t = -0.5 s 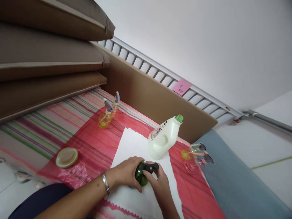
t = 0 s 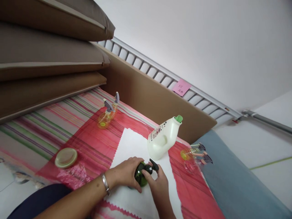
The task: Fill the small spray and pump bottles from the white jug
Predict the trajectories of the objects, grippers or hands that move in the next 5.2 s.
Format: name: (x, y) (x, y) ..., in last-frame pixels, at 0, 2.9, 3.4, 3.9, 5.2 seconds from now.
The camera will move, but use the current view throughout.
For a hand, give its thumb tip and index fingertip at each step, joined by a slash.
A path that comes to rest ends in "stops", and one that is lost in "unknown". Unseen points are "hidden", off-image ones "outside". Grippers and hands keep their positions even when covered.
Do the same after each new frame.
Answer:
dark green pump bottle: (142, 175) (205, 181) stops
yellow-green spray bottle body: (104, 120) hidden hidden (136, 171) (150, 206)
grey and pale green trigger spray head: (108, 106) hidden hidden (134, 143) (160, 188)

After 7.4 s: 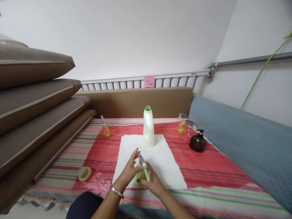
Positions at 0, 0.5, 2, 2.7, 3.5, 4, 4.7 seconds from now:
grey and pale green trigger spray head: (142, 162) (144, 154) (135, 167) stops
white jug with green spout: (148, 127) (148, 127) (148, 127) (163, 146) (177, 172) (176, 169) (181, 164)
left hand: (143, 166)/(139, 149) (143, 158)/(139, 147) (139, 168)/(137, 157) (139, 171)/(137, 158) (140, 166)/(138, 157) stops

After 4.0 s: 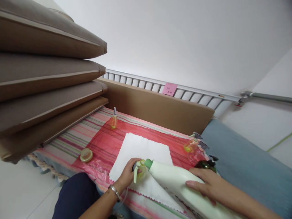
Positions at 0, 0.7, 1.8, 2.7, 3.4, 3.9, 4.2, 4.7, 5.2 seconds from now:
white jug with green spout: (187, 189) (194, 185) (196, 184) (197, 183) (196, 183) (197, 184) (196, 183) (197, 183) (198, 186)
right hand: (185, 181)/(190, 187) (182, 175)/(188, 178) (182, 172)/(186, 174) (181, 171)/(185, 173) (179, 171)/(186, 172) (181, 170)/(186, 172) (181, 170)/(186, 171) (181, 171)/(186, 172) (183, 174)/(187, 175)

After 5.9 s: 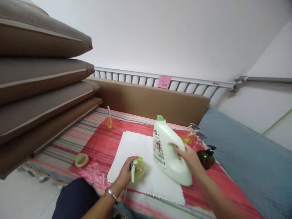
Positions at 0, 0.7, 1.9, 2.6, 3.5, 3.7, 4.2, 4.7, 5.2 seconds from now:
grey and pale green trigger spray head: (133, 166) (133, 165) (133, 133) (138, 155) (136, 145) (140, 153) (139, 158) (141, 156) (141, 153)
white jug with green spout: (169, 153) (155, 134) stops
left hand: (139, 168)/(138, 158) (139, 167)/(138, 158) (143, 130)/(138, 118) (144, 155)/(143, 146) (138, 151)/(138, 144) (142, 156)/(142, 149) (142, 161)/(142, 154) (142, 164)/(140, 157) (143, 166)/(141, 157)
right hand: (174, 147)/(176, 148) (155, 142)/(158, 140) (134, 172)/(138, 157) (133, 173)/(138, 157) (134, 172)/(138, 156) (134, 171)/(138, 157) (144, 165)/(146, 153) (144, 158)/(141, 156) (143, 157)/(144, 158)

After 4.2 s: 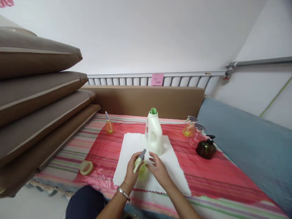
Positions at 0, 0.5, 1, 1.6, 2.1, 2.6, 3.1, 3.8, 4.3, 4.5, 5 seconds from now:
left hand: (143, 160)/(143, 154) (144, 163)/(142, 156) (146, 164)/(143, 156) (145, 164)/(144, 156) (146, 164)/(144, 157) (149, 164)/(142, 155) (147, 161)/(144, 155) (146, 160)/(146, 156) (148, 163)/(146, 155) stops
right hand: (147, 164)/(147, 151) (145, 156)/(142, 155) (144, 156)/(145, 156) (147, 156)/(144, 155) (147, 156)/(145, 156) (145, 157)/(146, 158) stops

